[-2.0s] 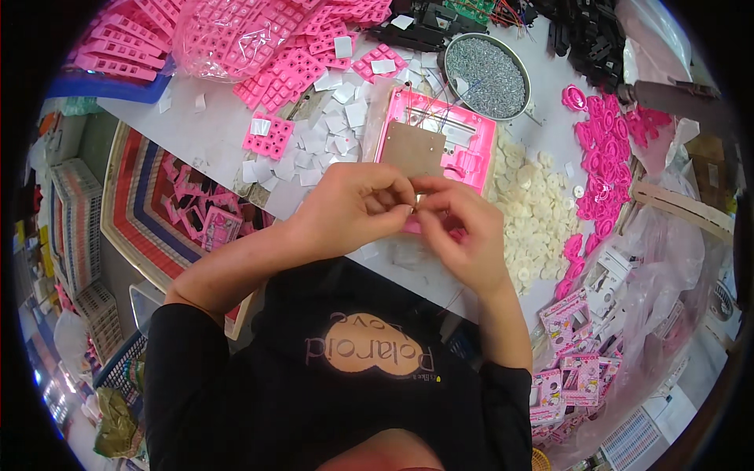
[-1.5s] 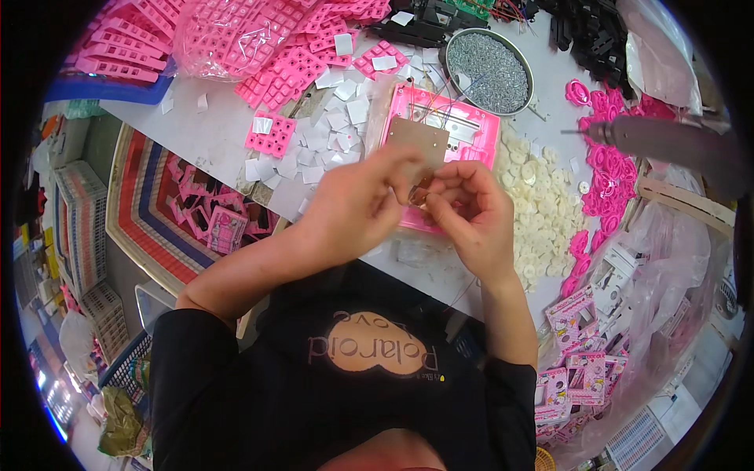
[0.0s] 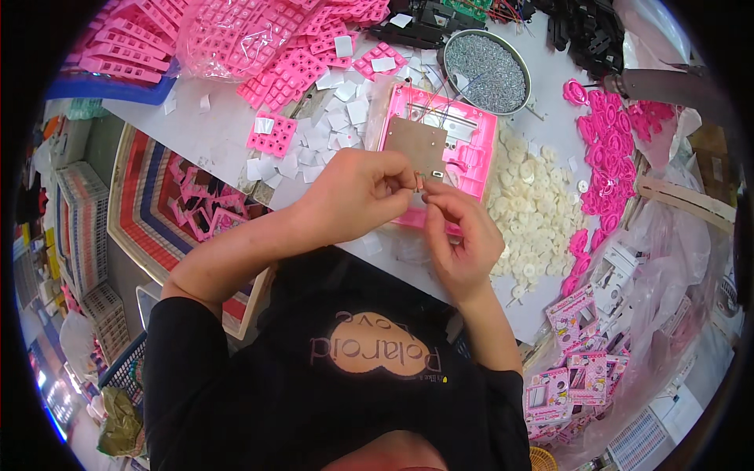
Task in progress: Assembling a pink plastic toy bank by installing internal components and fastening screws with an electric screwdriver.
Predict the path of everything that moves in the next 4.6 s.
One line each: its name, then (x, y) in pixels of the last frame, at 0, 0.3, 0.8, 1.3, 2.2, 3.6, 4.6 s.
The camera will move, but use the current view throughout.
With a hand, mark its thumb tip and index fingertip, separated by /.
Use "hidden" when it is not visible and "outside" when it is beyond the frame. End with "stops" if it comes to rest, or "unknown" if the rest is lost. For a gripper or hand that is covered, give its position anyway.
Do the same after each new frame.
small copper plate with wires: (418, 184) (419, 197) (402, 195) (393, 196) (384, 188) hidden (392, 186)
left hand: (407, 197)/(404, 192) (405, 198)/(405, 196) (404, 182)/(415, 171) (393, 173)/(392, 158) (378, 152)/(401, 133) (420, 222)/(440, 203) (412, 234)/(439, 229)
right hand: (427, 207)/(433, 198) (425, 209)/(432, 198) (410, 214)/(409, 200) (415, 219)/(401, 200) (415, 221)/(397, 182) (462, 237)/(464, 226) (452, 237)/(458, 229)

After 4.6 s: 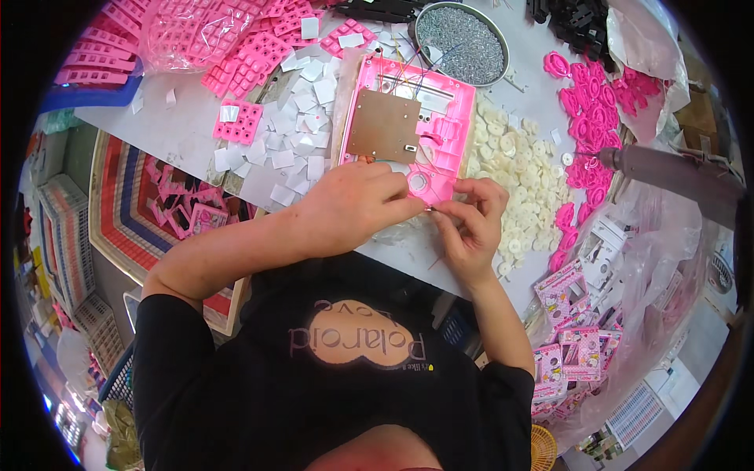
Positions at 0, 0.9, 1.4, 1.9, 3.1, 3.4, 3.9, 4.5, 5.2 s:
left hand: (389, 214)/(417, 207) (385, 208)/(420, 197) (379, 84)/(388, 74) (404, 84)/(384, 79) (369, 71)/(365, 72) (360, 76)/(354, 76) (348, 82)/(342, 77) (384, 118)/(400, 100) (391, 142)/(409, 99)
right hand: (432, 215)/(438, 206) (419, 91)/(434, 88) (404, 93)/(414, 87) (442, 101)/(443, 101) (526, 121)/(525, 110) (481, 148)/(483, 145) (511, 157)/(515, 152) (422, 161)/(433, 159) (433, 159)/(441, 144)

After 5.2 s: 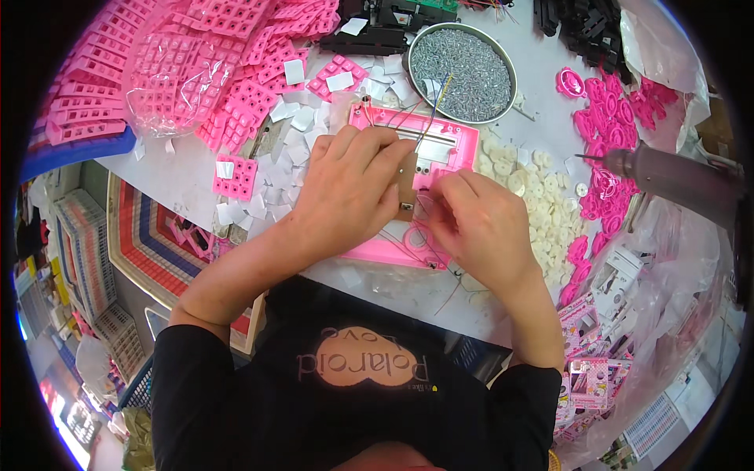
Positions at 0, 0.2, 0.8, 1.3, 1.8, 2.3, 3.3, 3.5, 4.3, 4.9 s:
gray electric screwdriver: (677, 178) (677, 178) (677, 178) (674, 198) (631, 248) (596, 269) (593, 247) (577, 248) (632, 252) (563, 240)
pink toy bank housing with circuit board: (410, 188) (405, 187) (404, 200) (407, 194) (409, 198) (408, 194) (403, 190) (402, 192) (394, 207) (394, 207)
left hand: (390, 191)/(406, 145) (382, 207)/(411, 147) (363, 231)/(412, 168) (375, 219)/(412, 154) (375, 223)/(415, 154) (382, 222)/(416, 155) (384, 212)/(405, 153) (385, 209)/(406, 163) (396, 175)/(400, 166) (418, 170)/(425, 163)
right hand: (434, 209)/(441, 195) (434, 216)/(442, 201) (464, 230)/(479, 217) (601, 152)/(588, 57) (519, 215)/(535, 155) (457, 213)/(485, 178) (474, 222)/(498, 194) (457, 204)/(471, 177) (554, 228)/(570, 192) (453, 204)/(471, 179)

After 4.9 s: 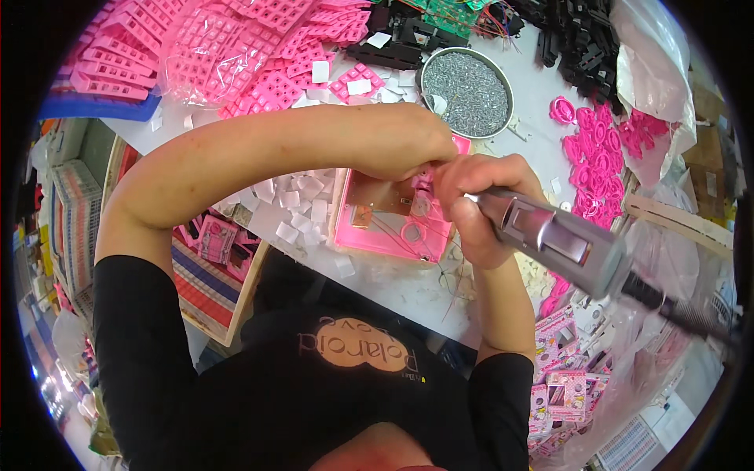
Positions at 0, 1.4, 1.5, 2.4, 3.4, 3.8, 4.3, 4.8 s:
gray electric screwdriver: (544, 232) (557, 230) (552, 226) (587, 222) (641, 250) (680, 194) stops
left hand: (418, 174)/(425, 168) (411, 179)/(412, 172) (405, 185)/(409, 178) (419, 167)/(437, 162) (376, 60)/(376, 34) (366, 195)/(371, 174) (388, 109)/(387, 98) (415, 145)/(412, 133)
right hand: (451, 196)/(467, 177) (507, 222)/(514, 190) (491, 215)/(501, 186) (538, 202)/(542, 169) (602, 216)/(629, 189) (424, 216)/(436, 184) (444, 119)/(438, 92) (436, 113)/(426, 107)

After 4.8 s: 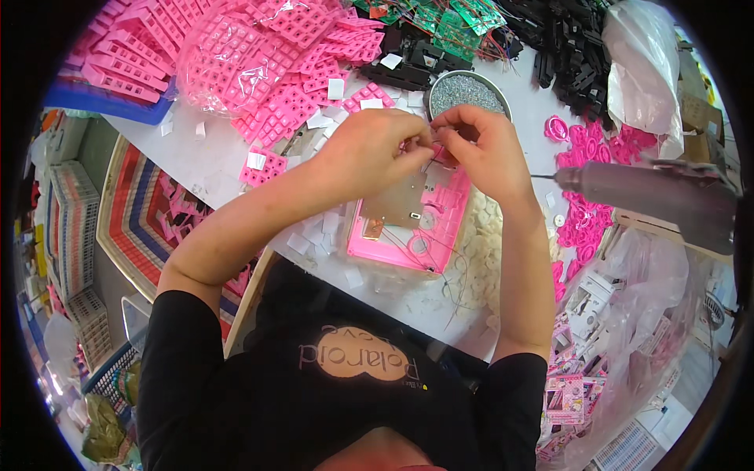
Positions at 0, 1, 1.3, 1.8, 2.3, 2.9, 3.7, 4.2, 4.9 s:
left hand: (424, 162)/(421, 150) (441, 163)/(438, 159) (376, 179)/(378, 170) (408, 127)/(404, 108) (419, 166)/(421, 161) (419, 182)/(412, 178) (423, 167)/(420, 161) (423, 171)/(426, 168) (435, 166)/(437, 159)
right hand: (443, 132)/(434, 126) (440, 120)/(434, 115) (453, 162)/(457, 156) (437, 200)/(442, 194) (430, 211)/(438, 209) (435, 209)/(444, 208) (438, 187)/(444, 182) (434, 209)/(429, 191) (433, 217)/(430, 181)

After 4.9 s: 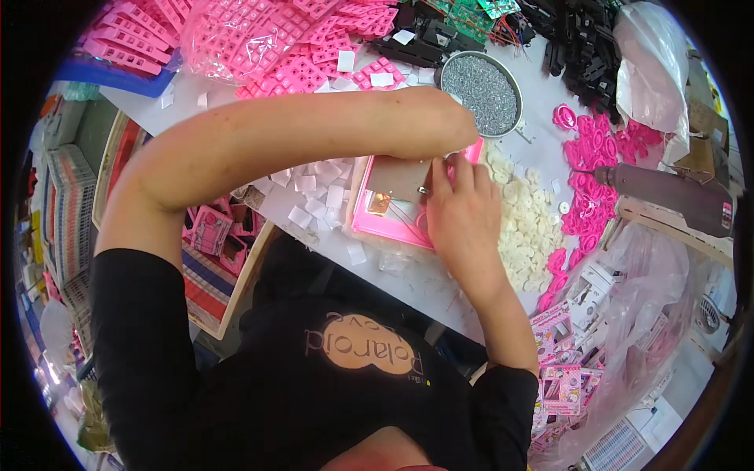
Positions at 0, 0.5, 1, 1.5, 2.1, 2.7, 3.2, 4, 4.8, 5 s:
black plastic component: hidden hidden hidden hidden hidden (559, 57) (534, 125) (432, 180) (427, 187) (429, 190)
small metal contact on wire: hidden (398, 106) (431, 135) (429, 140) (420, 131) (422, 151) (417, 150) (417, 145) hidden hidden
left hand: (444, 146)/(446, 139) (409, 115)/(404, 101) (415, 143)/(423, 129) (412, 146)/(415, 133) (404, 142)/(407, 133) (407, 155)/(412, 146) (404, 156)/(406, 146) (402, 151)/(407, 141) (407, 164)/(405, 157) (405, 167)/(406, 158)
right hand: (440, 197)/(439, 160) (447, 186)/(442, 164) (444, 149)/(440, 136) (438, 151)/(443, 137) (450, 171)/(440, 136) (546, 62)/(577, 60) (539, 135)/(563, 99) (437, 205)/(450, 156) (441, 209)/(442, 166) (441, 210)/(444, 173)

